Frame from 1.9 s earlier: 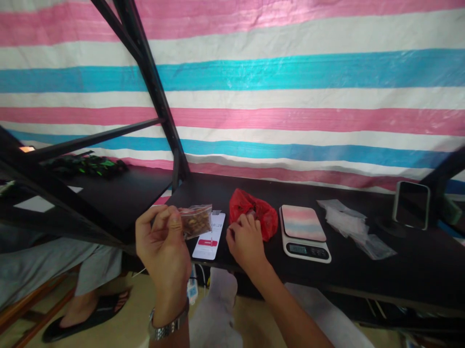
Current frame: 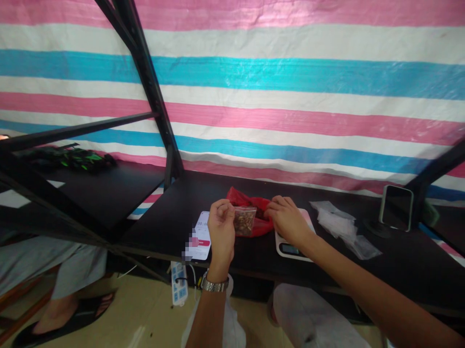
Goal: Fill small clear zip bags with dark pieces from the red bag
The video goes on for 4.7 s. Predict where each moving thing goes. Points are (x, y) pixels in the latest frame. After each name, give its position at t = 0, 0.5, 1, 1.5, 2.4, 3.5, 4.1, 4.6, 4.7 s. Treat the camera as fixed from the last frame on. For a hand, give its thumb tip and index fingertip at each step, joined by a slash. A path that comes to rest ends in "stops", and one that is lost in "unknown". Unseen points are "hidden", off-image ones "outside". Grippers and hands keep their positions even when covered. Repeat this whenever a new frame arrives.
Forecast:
small clear zip bag of brown pieces: (245, 220) (251, 225) (261, 223) (266, 225) (263, 208) (253, 212) (250, 212) (264, 210) (268, 211)
left hand: (235, 203)/(228, 202) (244, 206)/(238, 205) (247, 214)/(246, 207) (257, 227)/(260, 221) (244, 216)/(251, 205) (237, 207)/(241, 215) (240, 204)/(243, 206) (259, 200)/(258, 203) (264, 200)/(263, 203)
right hand: (269, 216)/(263, 219) (271, 200)/(272, 193) (265, 208)/(261, 205) (264, 207)/(260, 209) (261, 194)/(258, 195) (249, 202)/(248, 208) (257, 203)/(256, 200) (300, 208)/(296, 205) (308, 210)/(303, 207)

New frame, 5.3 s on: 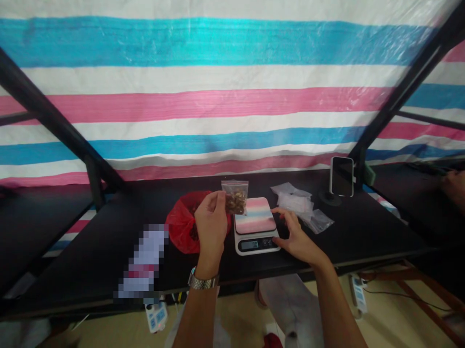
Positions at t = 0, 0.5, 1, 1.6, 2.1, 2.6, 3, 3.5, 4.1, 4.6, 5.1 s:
small clear zip bag of brown pieces: (235, 197) (244, 204) (250, 211) (250, 213) (250, 213) (251, 213) (252, 208) (246, 207) (241, 217) stops
left hand: (223, 192)/(226, 194) (233, 195)/(238, 198) (240, 202)/(244, 200) (312, 308)/(319, 320) (318, 331)/(303, 337) (288, 303)/(297, 309) (243, 193)/(248, 195) (239, 200)/(237, 198) (234, 205)/(236, 210) stops
right hand: (277, 240)/(271, 213) (280, 226)/(285, 208) (298, 216)/(298, 207) (288, 209)/(289, 205) (277, 197)/(271, 195) (257, 197)/(255, 200) (254, 191)/(253, 191) (245, 194)/(251, 186) (245, 200)/(256, 192) (241, 201)/(248, 189) (242, 202)/(249, 193)

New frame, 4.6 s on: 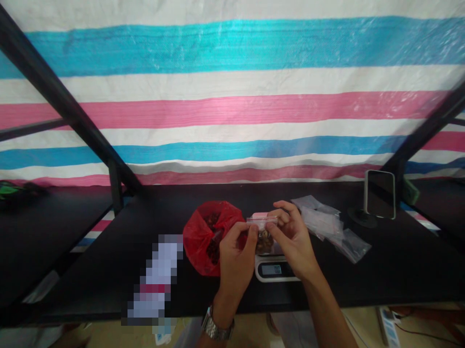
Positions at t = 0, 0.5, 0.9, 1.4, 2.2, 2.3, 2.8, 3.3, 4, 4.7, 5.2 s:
small clear zip bag of brown pieces: (264, 238) (265, 237) (263, 238) (262, 238) (263, 242) (260, 246) (264, 221) (266, 201) stops
left hand: (255, 224)/(259, 232) (257, 227)/(259, 229) (255, 226)/(257, 230) (254, 226)/(258, 228) (257, 230)/(259, 236) (257, 232)/(257, 241) (198, 238)/(209, 231) (204, 232)/(210, 228) (204, 236)/(200, 217) (192, 232)/(191, 217) (187, 229)/(189, 218)
right hand: (268, 221)/(276, 206) (269, 221)/(276, 210) (263, 222)/(269, 210) (263, 222)/(268, 209) (258, 228)/(267, 213) (256, 230)/(263, 220) (270, 183)/(269, 181) (220, 238)/(218, 238) (223, 222)/(221, 216) (229, 223)/(229, 221) (235, 217)/(230, 215)

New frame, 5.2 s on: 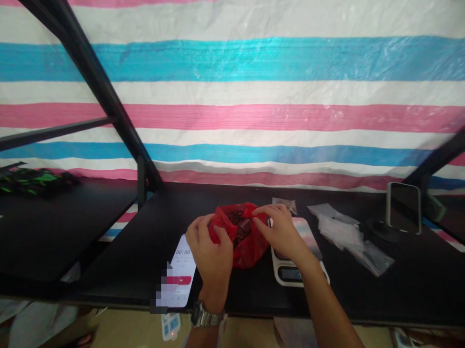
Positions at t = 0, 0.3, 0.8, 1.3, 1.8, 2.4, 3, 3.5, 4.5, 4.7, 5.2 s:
small clear zip bag: hidden hidden (337, 231) (300, 222) (273, 231) (270, 239) (275, 244) (278, 262) (239, 263) (231, 257) (229, 246)
small clear plastic scoop cup: (243, 229) (243, 229) (243, 229) (243, 229) (243, 229) (243, 229) (243, 229) (243, 229) (242, 229) (240, 226) (240, 220)
left hand: (214, 226)/(215, 215) (212, 232)/(221, 226) (243, 235)/(254, 235) (306, 233)/(303, 244) (280, 225)/(271, 239) (276, 239)/(273, 221) (284, 253)/(280, 224) (303, 293)/(291, 240) (247, 258)/(242, 246) (236, 251)/(231, 244) (232, 231)/(233, 232)
right hand: (256, 218)/(251, 216) (315, 214)/(312, 211) (339, 208)/(334, 208) (310, 209)/(306, 203) (276, 239)/(272, 231) (272, 238)/(272, 227) (283, 245)/(270, 227) (282, 253)/(268, 230) (245, 228)/(246, 229) (244, 229)/(246, 228) (242, 221)/(238, 223)

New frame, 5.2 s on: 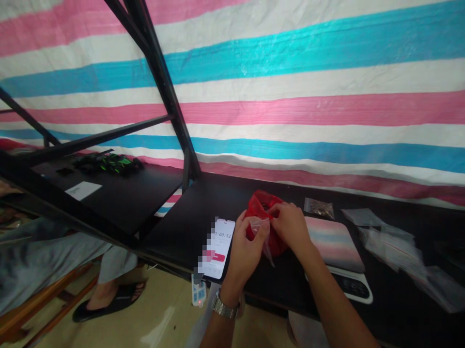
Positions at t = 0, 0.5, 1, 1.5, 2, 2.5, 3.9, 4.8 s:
small clear zip bag: (262, 235) (254, 228) (252, 225) (268, 231) (266, 232) (263, 272) (265, 244) (258, 250)
small clear plastic scoop cup: (271, 214) (269, 213) (275, 213) (278, 211) (269, 211) (270, 225) (272, 222) (266, 221)
left hand: (265, 222)/(265, 223) (246, 209)/(252, 213) (253, 213)/(249, 212) (270, 227)/(267, 212) (268, 225)/(264, 211) (281, 260)/(274, 265) (276, 241)/(272, 226) (270, 243)/(268, 238)
right hand: (272, 215)/(268, 216) (266, 214)/(262, 215) (279, 207)/(277, 211) (283, 210)/(282, 205) (278, 212)/(271, 199) (275, 221)/(273, 219) (276, 226)/(272, 219) (266, 221)/(263, 218)

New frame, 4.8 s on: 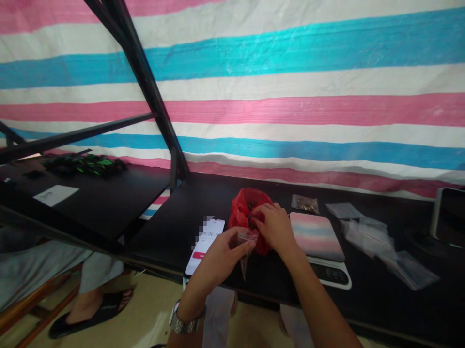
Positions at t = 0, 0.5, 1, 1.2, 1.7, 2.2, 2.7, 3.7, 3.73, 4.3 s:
small clear zip bag: (246, 247) (247, 239) (252, 239) (251, 239) (244, 240) (243, 243) (242, 240) (240, 243) (239, 242) (237, 229)
small clear plastic scoop cup: (254, 218) (256, 221) (257, 217) (252, 219) (264, 213) (256, 218) (258, 225) stops
left hand: (257, 240)/(256, 235) (255, 230)/(253, 225) (261, 234)/(257, 221) (260, 235)/(258, 222) (252, 236)/(250, 225) (251, 234)/(250, 229) (253, 228)/(250, 226) (251, 225)/(248, 228) (249, 224)/(246, 226) (243, 216)/(243, 214)
right hand: (254, 219)/(252, 216) (257, 218)/(256, 222) (264, 217)/(262, 214) (259, 226)/(253, 214) (263, 217)/(262, 212) (262, 218)/(259, 215) (260, 228)/(255, 228) (266, 220)/(264, 217) (265, 218)/(264, 214) (260, 223)/(257, 223)

